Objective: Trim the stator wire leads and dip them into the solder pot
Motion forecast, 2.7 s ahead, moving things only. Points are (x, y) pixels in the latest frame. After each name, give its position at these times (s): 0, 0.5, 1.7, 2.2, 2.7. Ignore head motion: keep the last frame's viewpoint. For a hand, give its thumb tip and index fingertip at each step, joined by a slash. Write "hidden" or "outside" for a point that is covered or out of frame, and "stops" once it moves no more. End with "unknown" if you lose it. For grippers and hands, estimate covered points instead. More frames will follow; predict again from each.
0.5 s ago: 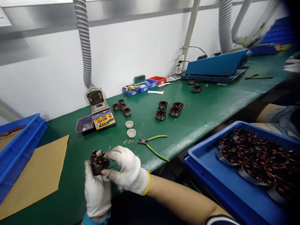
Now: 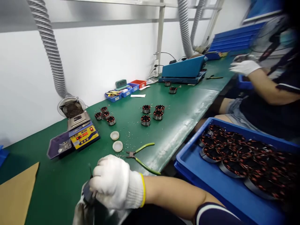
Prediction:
copper-wound stator: (90, 193) (88, 191) hidden (76, 199) (84, 197)
right hand: (92, 192)/(98, 187) (90, 186)/(93, 183) (93, 216)/(95, 185) (102, 194)/(101, 194) (101, 192)/(100, 190)

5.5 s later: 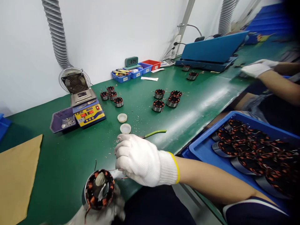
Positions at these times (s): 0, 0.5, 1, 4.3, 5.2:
copper-wound stator: (99, 189) (101, 182) (100, 198) (98, 172) (117, 182)
left hand: (79, 188)/(100, 171) (106, 182)/(102, 165) (95, 178)/(99, 178) unknown
right hand: (121, 172)/(121, 168) (115, 176)/(116, 174) (117, 183)/(105, 166) (90, 194)/(101, 153) (116, 214)/(110, 168)

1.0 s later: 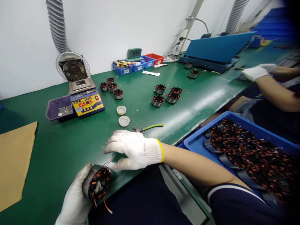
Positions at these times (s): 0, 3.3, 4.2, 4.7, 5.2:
copper-wound stator: (97, 182) (96, 158) (115, 169) (120, 166) (138, 139)
right hand: (115, 169)/(104, 153) (88, 178)/(99, 141) (112, 196)/(108, 155) (118, 190)/(110, 150) (136, 151)/(135, 127)

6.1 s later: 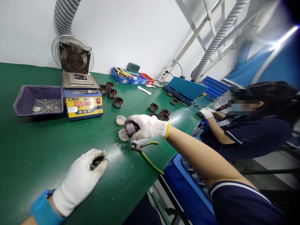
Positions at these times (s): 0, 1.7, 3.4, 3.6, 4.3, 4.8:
copper-wound stator: (132, 129) (80, 57) (97, 158) (101, 167) (101, 167) (104, 172)
green-handled cutting pliers: (145, 151) (145, 151) (145, 151) (145, 151) (144, 150) (151, 160)
left hand: (107, 159)/(106, 158) (102, 158)/(105, 152) (95, 162)/(98, 147) (105, 164)/(107, 154) (119, 172)/(101, 159) (117, 179)/(104, 162)
right hand: (134, 138)/(128, 125) (87, 67)/(83, 64) (97, 167)/(99, 144) (111, 195)/(108, 152) (156, 162)/(158, 153) (162, 177)/(145, 159)

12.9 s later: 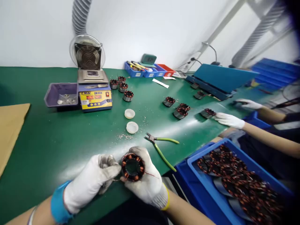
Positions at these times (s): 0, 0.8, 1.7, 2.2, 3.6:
copper-wound stator: (132, 167) (145, 151) (145, 121) (138, 120) (93, 52)
left hand: (121, 163)/(111, 172) (119, 172)/(113, 158) (120, 165)/(117, 157) (110, 151)/(105, 141) (111, 151)/(110, 134)
right hand: (123, 180)/(133, 150) (134, 162)/(144, 136) (141, 129)/(145, 111) (137, 119)/(134, 118) (94, 53)/(100, 53)

